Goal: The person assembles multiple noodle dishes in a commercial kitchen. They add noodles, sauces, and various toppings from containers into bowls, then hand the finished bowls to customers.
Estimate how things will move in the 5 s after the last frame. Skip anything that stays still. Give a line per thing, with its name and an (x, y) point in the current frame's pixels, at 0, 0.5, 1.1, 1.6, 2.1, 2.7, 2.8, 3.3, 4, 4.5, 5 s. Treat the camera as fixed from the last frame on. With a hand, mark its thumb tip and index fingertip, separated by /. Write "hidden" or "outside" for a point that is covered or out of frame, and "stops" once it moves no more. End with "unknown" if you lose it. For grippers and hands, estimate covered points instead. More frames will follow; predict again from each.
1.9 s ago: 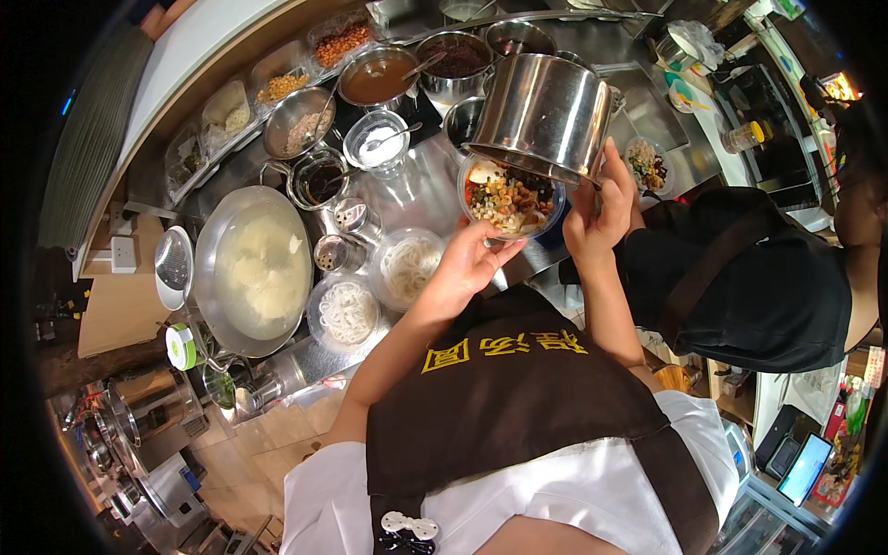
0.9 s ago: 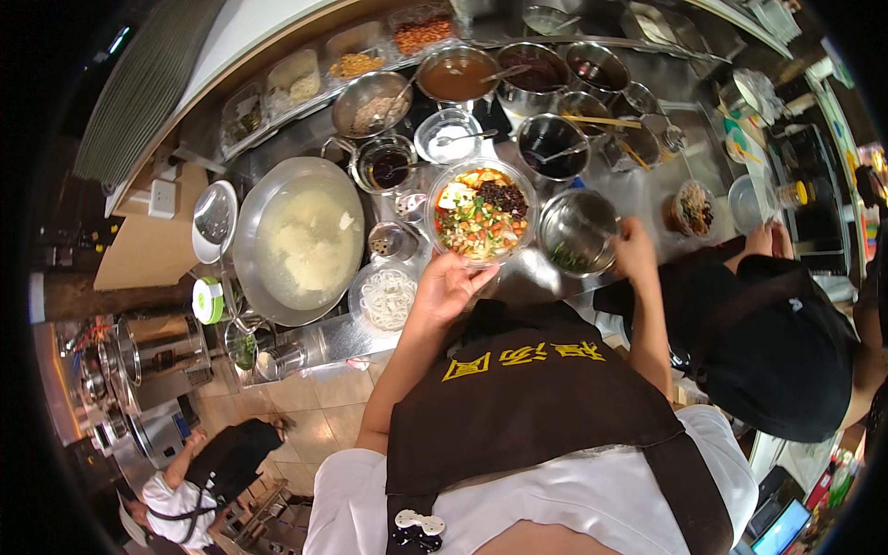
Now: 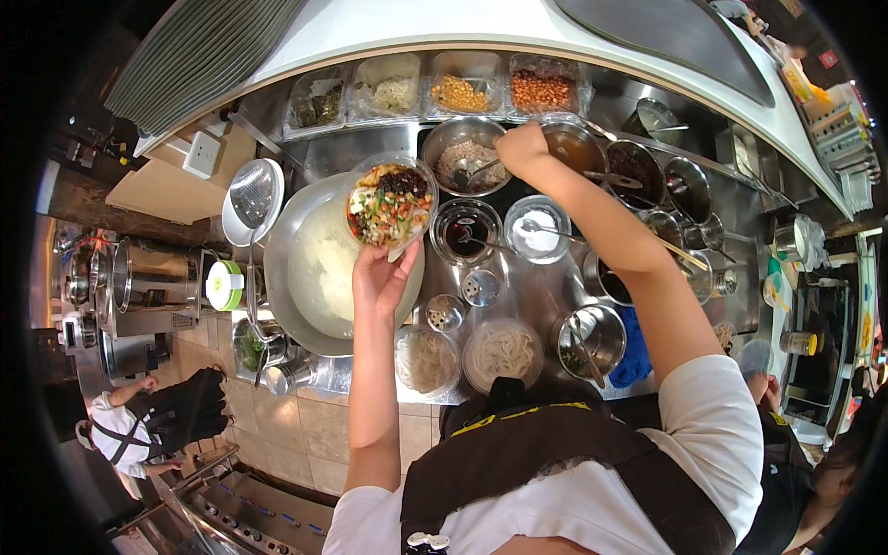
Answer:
clear bowl of noodles with mixed toppings: (390, 203) (396, 183) (402, 179) (403, 174) (407, 165) (418, 163) (418, 162) (420, 184) (678, 350) (676, 350) (681, 342)
metal minced meat spoon: (481, 169) (480, 172) (491, 175) (508, 158) (454, 146) (456, 167) (457, 163) (500, 167) (512, 175) stops
left hand: (384, 247)/(388, 222) (397, 220)/(389, 199) (404, 215)/(394, 198) (403, 206)/(399, 193) (406, 192)/(409, 186) (412, 189)/(415, 185) (412, 189)/(415, 186) (404, 216)/(423, 204) (653, 363)/(655, 357) (665, 363)/(650, 342) (572, 396)/(576, 413)
right hand: (507, 154)/(508, 149) (508, 150)/(510, 149) (506, 167)/(515, 167) (539, 152)/(543, 158) (504, 144)/(510, 142) (512, 173)/(517, 167) (513, 171)/(518, 165) (523, 170)/(528, 170) (679, 398)/(677, 387) (690, 392)/(679, 373) (668, 406)/(656, 406)

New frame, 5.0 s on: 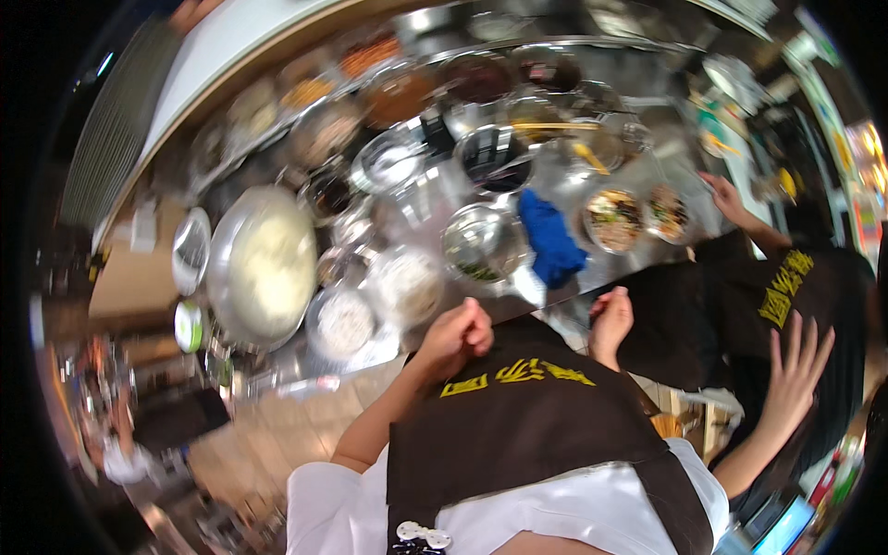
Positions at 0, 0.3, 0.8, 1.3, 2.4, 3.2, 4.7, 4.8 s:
clear bowl of white noodles: (407, 284) (407, 284) (409, 287) (317, 382) (247, 407) (250, 406) (251, 396) (250, 394)
large perforated metal skimmer: (191, 244) (191, 244) (191, 244) (191, 244) (262, 238) (262, 264) (262, 249) (262, 248)
left hand: (470, 302)/(483, 320) (398, 348)/(394, 342) (416, 317)/(410, 316) (352, 411)/(346, 388) (285, 431)/(279, 411) (286, 429)/(280, 410) (286, 422)/(280, 402) (285, 418)/(280, 399)
right hand: (619, 287)/(605, 293) (541, 227)/(534, 202) (379, 240)/(385, 224) (224, 312)/(234, 312) (319, 281)/(333, 274) (309, 305)/(313, 313) stops

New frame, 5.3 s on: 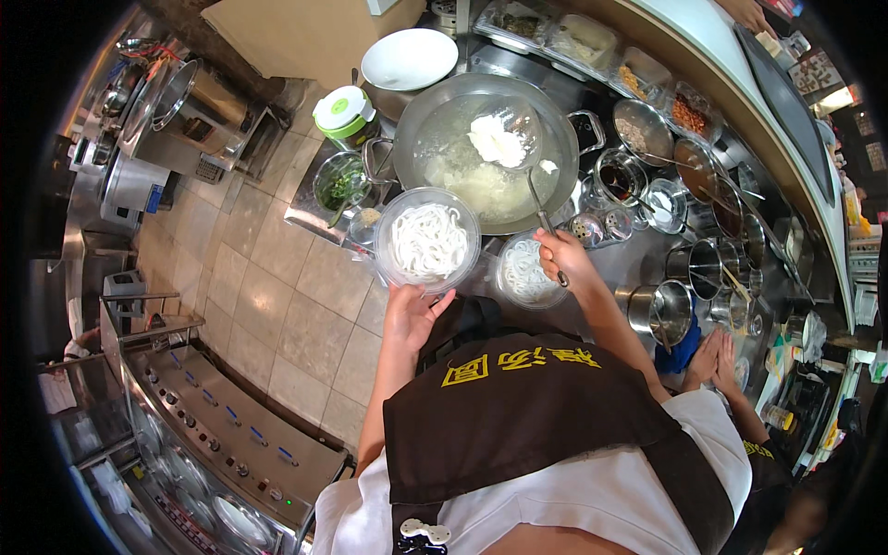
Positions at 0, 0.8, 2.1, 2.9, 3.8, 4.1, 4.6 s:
clear bowl of white noodles: (427, 240) (427, 212) (436, 196) (439, 161) (398, 222) (413, 228) (522, 301)
large perforated metal skimmer: (508, 135) (508, 129) (506, 122) (458, 97) (409, 63) (423, 56) (529, 34)
left hand: (420, 290)/(415, 263) (420, 256)/(422, 241) (435, 231)/(426, 222) (449, 191)/(439, 179) (382, 264)/(397, 247) (378, 275)/(393, 249) (478, 323)/(502, 304)
right hand: (539, 230)/(546, 247) (571, 221)/(554, 230) (575, 226)/(556, 236) (578, 268)/(576, 256) (422, 93)/(434, 98) (429, 109)/(435, 114) (569, 184)/(559, 174)

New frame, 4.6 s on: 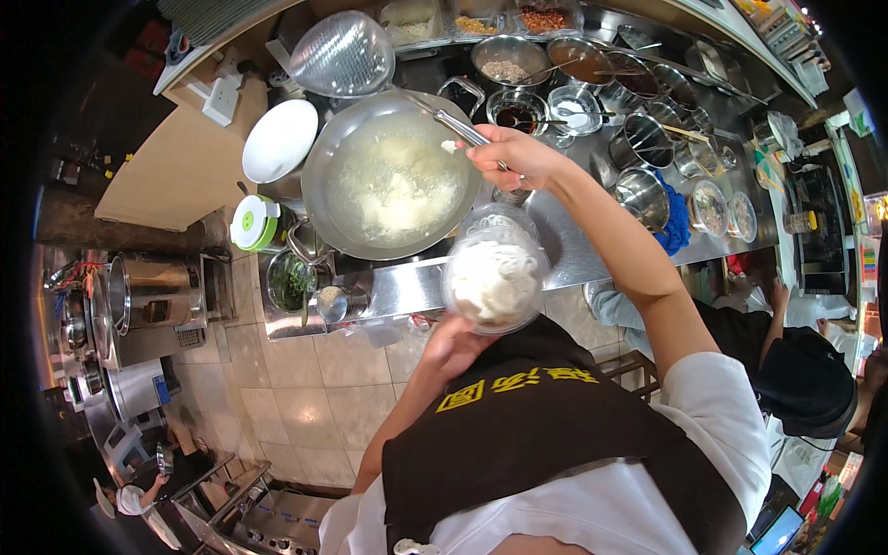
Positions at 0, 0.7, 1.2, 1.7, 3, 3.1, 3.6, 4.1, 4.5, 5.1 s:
clear bowl of white noodles: (495, 282) (584, 256) (561, 260) (564, 239) (579, 213) (579, 213) (579, 213) (579, 213) (579, 213) (565, 222)
large perforated metal skimmer: (341, 55) (284, 140) (284, 142) (278, 135) stops
steel shaker of white seasoning: (541, 155) (541, 155) (541, 155) (541, 155) (613, 204) (614, 202) (606, 190) (557, 160) stops
steel shaker of brown pepper: (515, 180) (515, 180) (515, 180) (515, 180) (515, 180) (515, 180) (515, 180) (523, 180) (603, 186) (629, 193)
left hand: (472, 324)/(485, 293) (558, 303)/(566, 295) (539, 306)/(539, 289) (549, 275)/(548, 275) (462, 270)/(445, 265) (456, 273)/(437, 270) (493, 239)/(462, 224) (530, 198)/(504, 164) (572, 233)/(530, 192) (563, 244)/(555, 243)
right hand: (465, 154)/(452, 151) (296, 186)/(307, 183) (285, 194)/(291, 197) (480, 222)/(488, 212) (624, 217)/(613, 187) (623, 215)/(613, 185) (611, 202)/(611, 169) (543, 176)/(575, 147) (607, 202)/(600, 163) (636, 207)/(625, 180)

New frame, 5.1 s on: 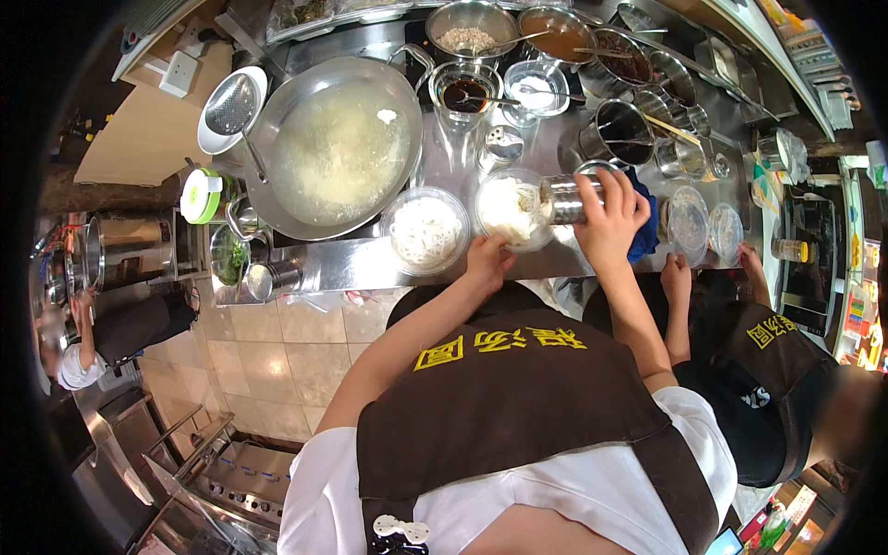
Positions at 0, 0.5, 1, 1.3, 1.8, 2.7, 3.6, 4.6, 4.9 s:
clear bowl of white noodles: (511, 211) (519, 219) (468, 190) (435, 162) (474, 122) (516, 107) (591, 126) stops
steel shaker of brown pepper: (569, 198) (569, 200) (549, 193) (515, 195) stops
small metal dark sauce ladle: (631, 142) (631, 142) (631, 142) (631, 142) (631, 142) hidden (620, 140) (664, 128) (629, 140)
left hand: (506, 234)/(499, 232) (507, 252)/(509, 243) (455, 231)/(454, 222) (418, 211)/(413, 206) (450, 166)/(441, 162) (495, 150)/(485, 146) (562, 155)/(553, 148) (574, 157)/(562, 153) (564, 159)/(552, 155)
right hand: (588, 209)/(577, 178) (598, 209)/(586, 179) (545, 225)/(559, 176) (489, 218)/(514, 180) (562, 90)/(562, 93) (602, 105)/(601, 110) (652, 139)/(645, 140) (699, 139)/(697, 137) (650, 139)/(649, 141)

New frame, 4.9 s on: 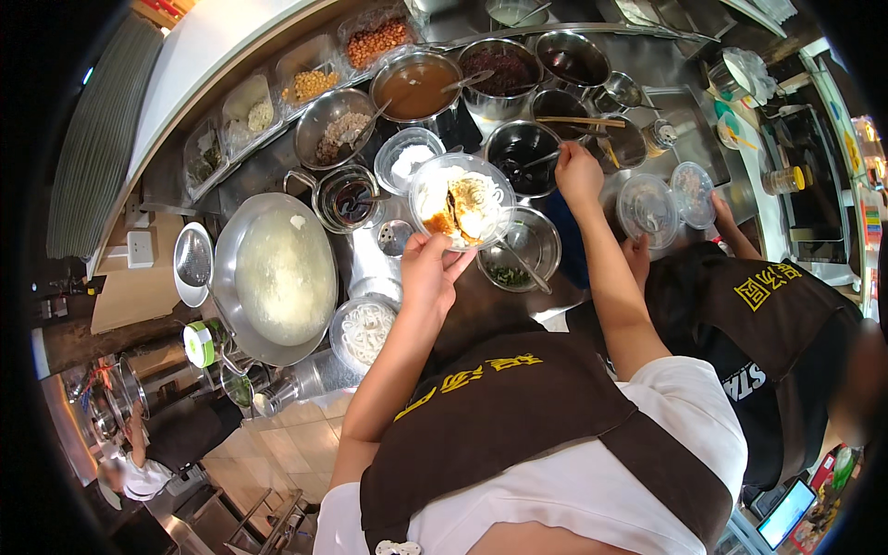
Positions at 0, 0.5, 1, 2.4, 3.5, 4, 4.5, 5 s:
clear bowl of white noodles: (461, 201) (457, 200) (467, 195) (377, 136) (388, 121) (378, 134) (380, 127) (394, 116)
small metal dark sauce ladle: (538, 161) (539, 148) (559, 147) (539, 163) stops
long metal brown sauce ladle: (466, 82) (466, 82) (466, 82) (476, 56) (479, 57) (467, 93) (437, 46) (437, 46)
left hand: (448, 238)/(437, 238) (447, 239)/(436, 237) (457, 237)/(442, 236) (374, 169)/(374, 159) (386, 155)/(385, 145) (377, 182)/(378, 165) (371, 182)/(378, 162) (382, 167)/(396, 146)
right hand: (564, 147)/(565, 148) (599, 132)/(592, 135) (614, 136)/(610, 131) (528, 33)/(514, 44) (564, 46)/(548, 50) (488, 99)/(487, 95) (536, 84)/(554, 78) (508, 82)/(517, 89)

